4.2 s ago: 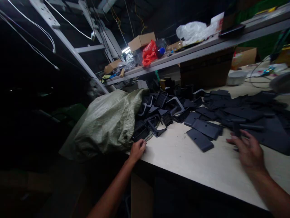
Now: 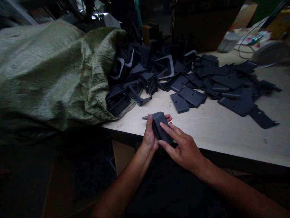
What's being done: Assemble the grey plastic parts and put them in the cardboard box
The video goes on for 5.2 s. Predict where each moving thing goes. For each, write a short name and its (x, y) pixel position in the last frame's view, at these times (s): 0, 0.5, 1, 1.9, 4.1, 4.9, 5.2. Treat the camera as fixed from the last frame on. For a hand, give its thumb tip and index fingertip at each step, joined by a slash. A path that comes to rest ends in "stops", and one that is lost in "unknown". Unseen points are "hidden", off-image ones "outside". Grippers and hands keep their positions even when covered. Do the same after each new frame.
grey plastic cover plate: (163, 127) (170, 129) (169, 128) (172, 135) (165, 129) (180, 120) (193, 120)
ribbed grey plastic bracket: (155, 128) (161, 120) (161, 123) (170, 132) (160, 123) (178, 125) (190, 121)
left hand: (148, 114)/(166, 116) (160, 116)/(175, 112) (158, 108)/(158, 111) (168, 115)/(159, 126) (156, 110)/(157, 111) (170, 114)/(164, 120) (185, 122)/(179, 126)
right hand: (162, 142)/(160, 124) (169, 120)/(168, 116) (164, 130)/(167, 128) (176, 124)/(175, 129) (171, 126)/(165, 128) (201, 105)/(195, 107) (208, 111)/(194, 118)

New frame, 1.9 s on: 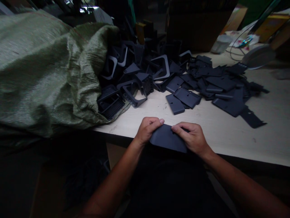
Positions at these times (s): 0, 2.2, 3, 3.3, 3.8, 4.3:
grey plastic cover plate: (169, 139) (161, 133) (177, 123) (189, 124) (199, 132) (167, 144)
ribbed grey plastic bracket: (166, 137) (156, 127) (174, 128) (186, 124) (197, 125) (163, 141)
left hand: (164, 119)/(155, 130) (152, 113)/(153, 115) (166, 117)/(160, 123) (181, 126)/(175, 129) (198, 114)/(195, 116) (160, 134)/(157, 131)
right hand: (172, 128)/(172, 133) (167, 130)/(161, 132) (197, 109)/(191, 110) (204, 115)/(190, 121) (205, 134)/(192, 130) (181, 139)/(175, 132)

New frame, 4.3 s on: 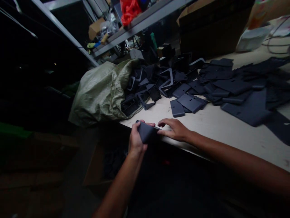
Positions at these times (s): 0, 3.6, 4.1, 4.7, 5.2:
open cardboard box of grey parts: (111, 163) hidden (92, 180) (88, 198) outside

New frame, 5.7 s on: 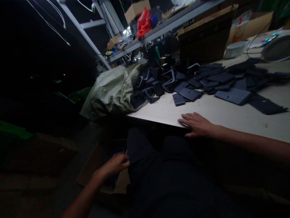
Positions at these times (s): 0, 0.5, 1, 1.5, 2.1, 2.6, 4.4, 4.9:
left hand: (132, 164)/(126, 167) (160, 146)/(158, 148) (165, 151)/(163, 152) (165, 156)/(164, 157) (155, 159)/(154, 159) (150, 180)/(151, 174) unknown
right hand: (186, 134)/(179, 121) (207, 133)/(195, 120) (207, 132)/(196, 121) (208, 132)/(195, 122) (208, 131)/(195, 122) (208, 130)/(196, 122) (203, 133)/(195, 122) (203, 132)/(196, 123)

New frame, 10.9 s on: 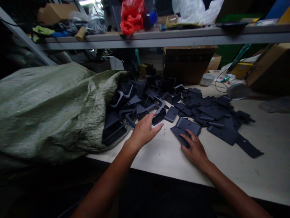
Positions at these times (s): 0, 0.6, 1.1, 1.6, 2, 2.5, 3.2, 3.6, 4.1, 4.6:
grey plastic cover plate: (181, 136) (190, 144) (189, 147) (171, 156) (141, 185) (137, 193) (141, 186) (140, 189) (141, 188) (149, 181)
ribbed grey plastic bracket: hidden (161, 104) (141, 120) (138, 172) (142, 168) (144, 167) (143, 162) (144, 157) (148, 166) (153, 170)
left hand: (162, 124)/(158, 115) (163, 109)/(161, 107) (135, 111)/(140, 108) (120, 158)/(145, 145) (122, 157)/(145, 145) (133, 152)/(151, 146) (139, 152)/(153, 146) (150, 166)/(157, 145) (141, 147)/(144, 149) (154, 156)/(151, 163)
right hand: (183, 143)/(180, 134) (188, 147)/(183, 139) (188, 151)/(180, 141) (177, 157)/(173, 144) (157, 184)/(154, 161) (153, 183)/(151, 162) (153, 181)/(152, 160) (155, 159)/(153, 154) (152, 175)/(151, 163) (152, 178)/(156, 172)

